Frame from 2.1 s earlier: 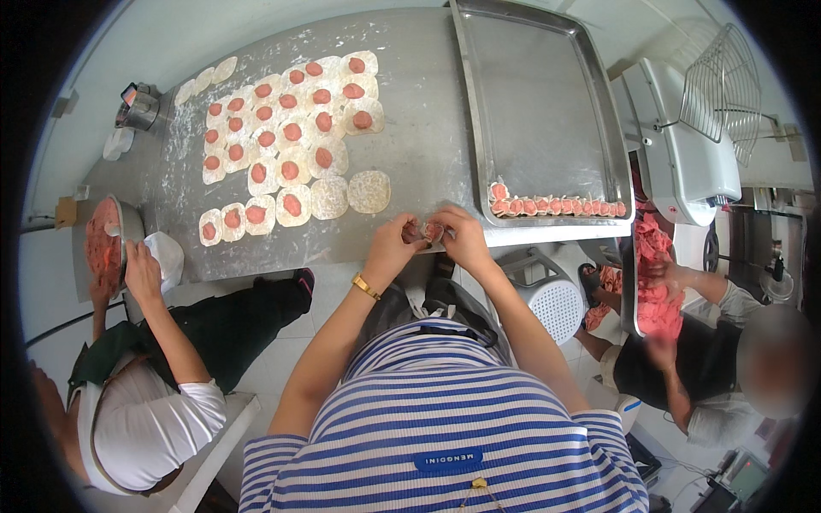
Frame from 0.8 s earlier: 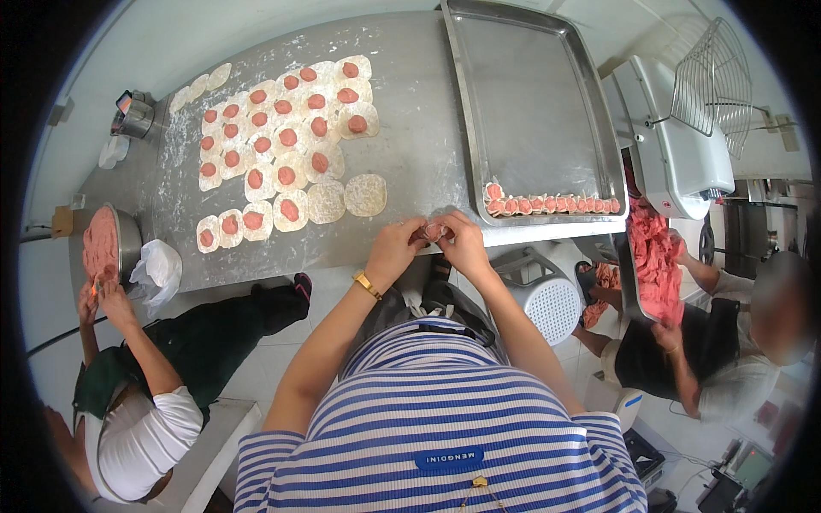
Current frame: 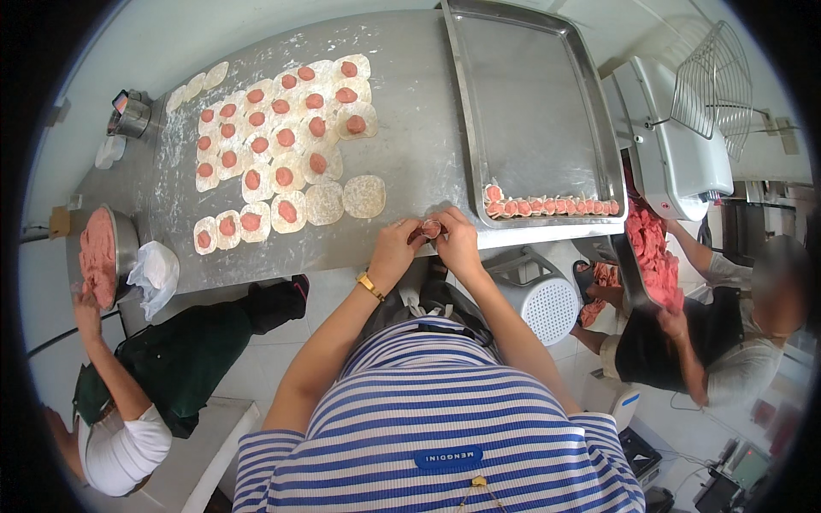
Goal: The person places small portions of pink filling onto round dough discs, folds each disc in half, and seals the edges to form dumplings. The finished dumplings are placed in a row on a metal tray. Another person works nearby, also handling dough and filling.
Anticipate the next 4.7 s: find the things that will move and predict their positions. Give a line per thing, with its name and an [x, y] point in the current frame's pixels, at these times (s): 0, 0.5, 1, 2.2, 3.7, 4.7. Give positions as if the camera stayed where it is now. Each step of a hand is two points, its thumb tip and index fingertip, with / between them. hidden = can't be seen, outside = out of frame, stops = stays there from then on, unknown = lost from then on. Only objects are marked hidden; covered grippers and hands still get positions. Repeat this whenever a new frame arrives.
dough wrapper with pink filling: [430, 228] [429, 229] [529, 167] [504, 192] stops
dough wrapper with pink filling: [253, 180] [253, 180] [251, 180] [379, 201] [426, 219] [424, 231]
left hand: [423, 238]/[422, 225] [388, 222]/[385, 214] [247, 195]/[238, 193] [356, 203]/[361, 188] [399, 219]/[408, 205] [400, 232]/[402, 224]
right hand: [439, 231]/[431, 218] [442, 240]/[426, 223] [526, 180]/[519, 161] [512, 197]/[497, 183] [509, 186]/[495, 174] [439, 228]/[436, 221]

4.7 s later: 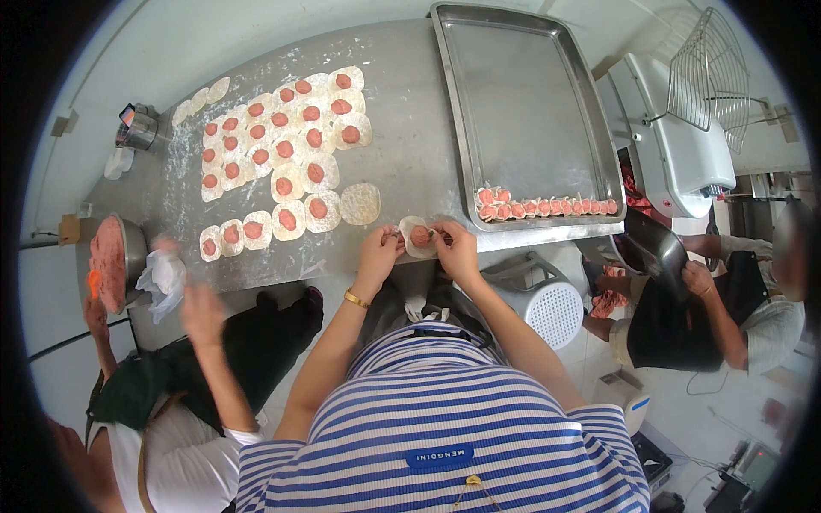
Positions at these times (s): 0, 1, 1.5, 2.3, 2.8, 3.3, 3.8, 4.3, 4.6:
left hand: [398, 238]/[401, 230] [410, 234]/[406, 224] [422, 247]/[416, 234] [427, 250]/[419, 237] [427, 247]/[417, 241] [422, 245]/[419, 232] [424, 246]/[421, 230] [424, 248]/[419, 234] [356, 215]/[352, 206]

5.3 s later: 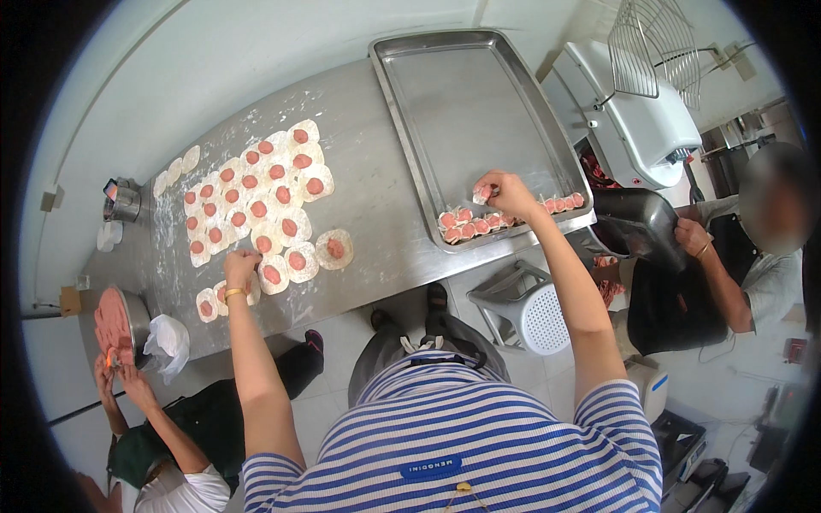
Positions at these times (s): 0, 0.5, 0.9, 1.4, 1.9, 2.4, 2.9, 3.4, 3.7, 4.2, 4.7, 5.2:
dough wrapper with pink filling: [484, 192] [474, 211] stops
dough wrapper with pink filling: [263, 244] [250, 234] [294, 240] [375, 259] [385, 266] [390, 271] [392, 262] [402, 271] [401, 268] [405, 271] stops
left hand: [257, 255]/[252, 255] [235, 242]/[239, 240] [276, 250]/[284, 241] [351, 261]/[360, 249] [372, 268]/[379, 255] [380, 281]/[382, 265] [388, 277]/[381, 275] [397, 282]/[391, 273] [404, 280]/[395, 265] [405, 279]/[395, 270] [407, 278]/[400, 266] [405, 275]/[398, 264]
right hand: [491, 197]/[478, 187] [485, 212]/[463, 204] [484, 210]/[463, 205] [485, 221]/[466, 202] [406, 257]/[398, 253] [406, 273]/[399, 261] [409, 269]/[404, 257] [417, 278]/[408, 262] [420, 271]/[405, 257] stops

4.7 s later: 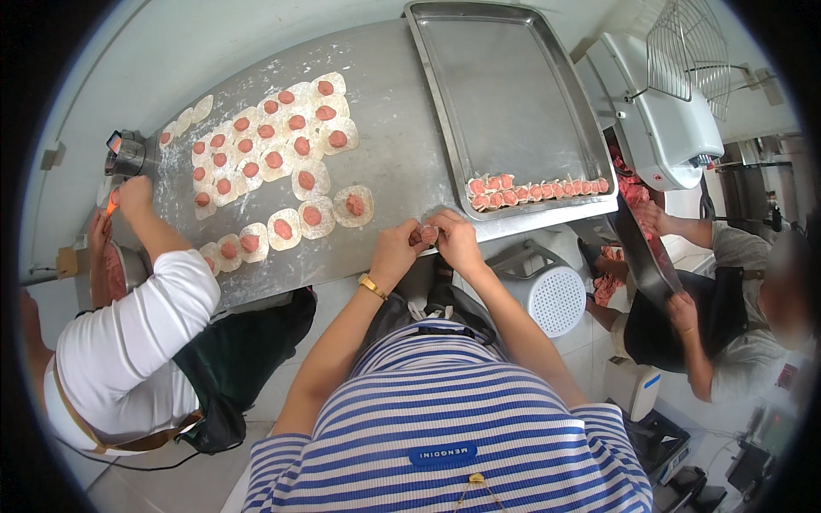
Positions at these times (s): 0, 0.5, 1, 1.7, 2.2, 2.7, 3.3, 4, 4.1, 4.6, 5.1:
dough wrapper with pink filling: [428, 233] [430, 230] [436, 234] [512, 175] [512, 177] [514, 179] stops
dough wrapper with pink filling: [307, 180] [307, 180] [307, 180] [307, 180] [304, 176] [315, 164] [409, 198] [416, 230] [416, 228] [421, 229] [427, 233]
left hand: [426, 243]/[419, 230] [424, 240]/[418, 227] [314, 204]/[310, 199] [293, 197]/[286, 201] [281, 184]/[283, 182] [287, 178]/[293, 170] [383, 202]/[392, 187] [403, 238]/[400, 228] [404, 236]/[400, 231] [410, 243]/[406, 234] [424, 243]/[417, 230]
right hand: [441, 233]/[428, 216] [440, 233]/[430, 216] [440, 238]/[426, 225] [515, 181]/[504, 172] [520, 179]/[503, 171] [516, 179]/[499, 172] [447, 187]/[436, 181] [425, 234]/[421, 222] [426, 230]/[423, 217] [438, 236]/[430, 220] [442, 235]/[431, 223]

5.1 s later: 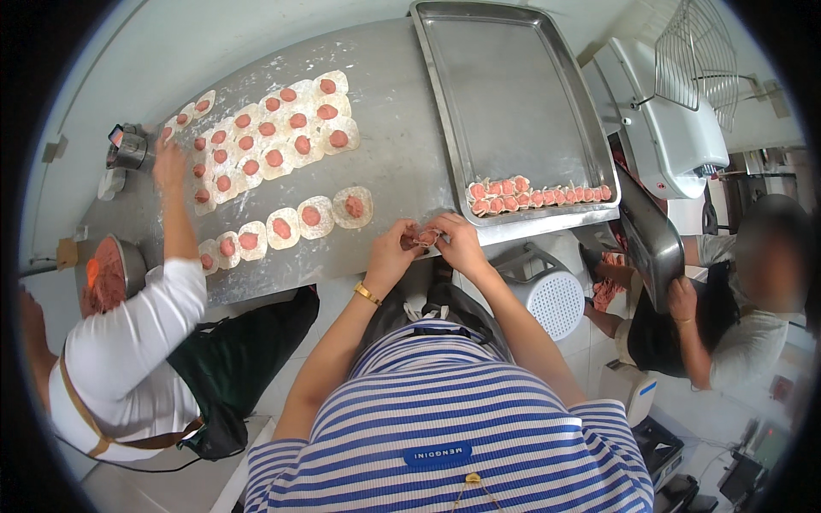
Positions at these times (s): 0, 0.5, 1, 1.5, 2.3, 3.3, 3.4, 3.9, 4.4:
dough wrapper with pink filling: [426, 237] [432, 238] [434, 236] [437, 237] [487, 196] [527, 181] [529, 183] stops
dough wrapper with pink filling: [339, 139] [339, 139] [339, 139] [339, 139] [339, 139] [332, 142] [329, 146] [399, 168] [409, 228]
left hand: [423, 245]/[416, 233] [431, 245]/[420, 235] [434, 245]/[422, 233] [430, 246]/[421, 236] [324, 169]/[317, 173] [316, 151]/[319, 152] [311, 150]/[313, 148] [373, 180]/[379, 169] [394, 238]/[396, 224]
right hand: [441, 238]/[430, 226] [448, 237]/[438, 224] [448, 243]/[436, 228] [450, 241]/[438, 222] [490, 205]/[485, 183] [537, 184]/[514, 172] [536, 188]/[511, 177] [440, 165]/[429, 160] [428, 235]/[421, 220]

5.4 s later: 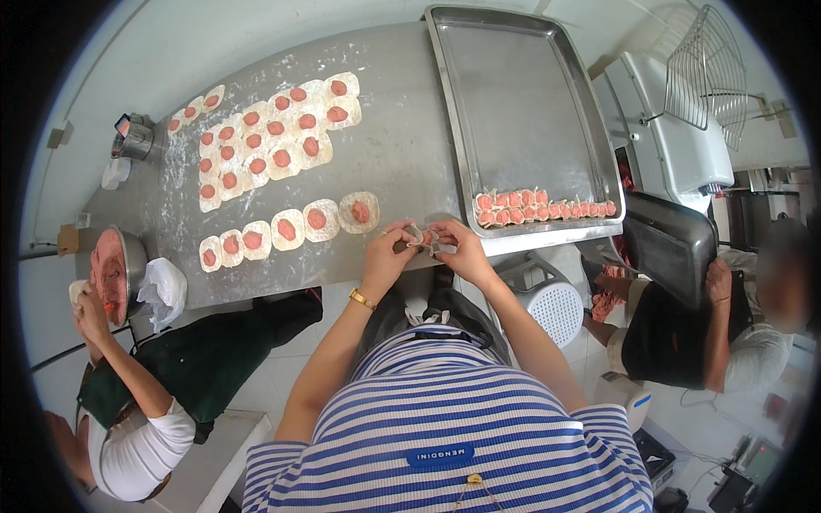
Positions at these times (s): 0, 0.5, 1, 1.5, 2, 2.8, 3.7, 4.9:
dough wrapper with pink filling: [422, 239] [427, 238] [433, 242] [433, 243] [439, 243] [551, 194] hidden [553, 197]
dough wrapper with pink filling: [310, 146] [310, 146] [310, 146] [310, 146] [310, 146] [307, 154] [407, 185] [414, 231]
left hand: [412, 246]/[411, 243] [426, 252]/[421, 238] [432, 254]/[423, 242] [433, 249]/[422, 242] [356, 200]/[357, 198] [294, 161]/[296, 162] [378, 193]/[384, 179] [406, 236]/[404, 229]
right hand: [436, 247]/[431, 227] [442, 237]/[434, 227] [444, 244]/[433, 231] [447, 252]/[435, 231] [441, 254]/[432, 235] [555, 200]/[541, 188] [527, 180]/[519, 163] [428, 240]/[427, 225]

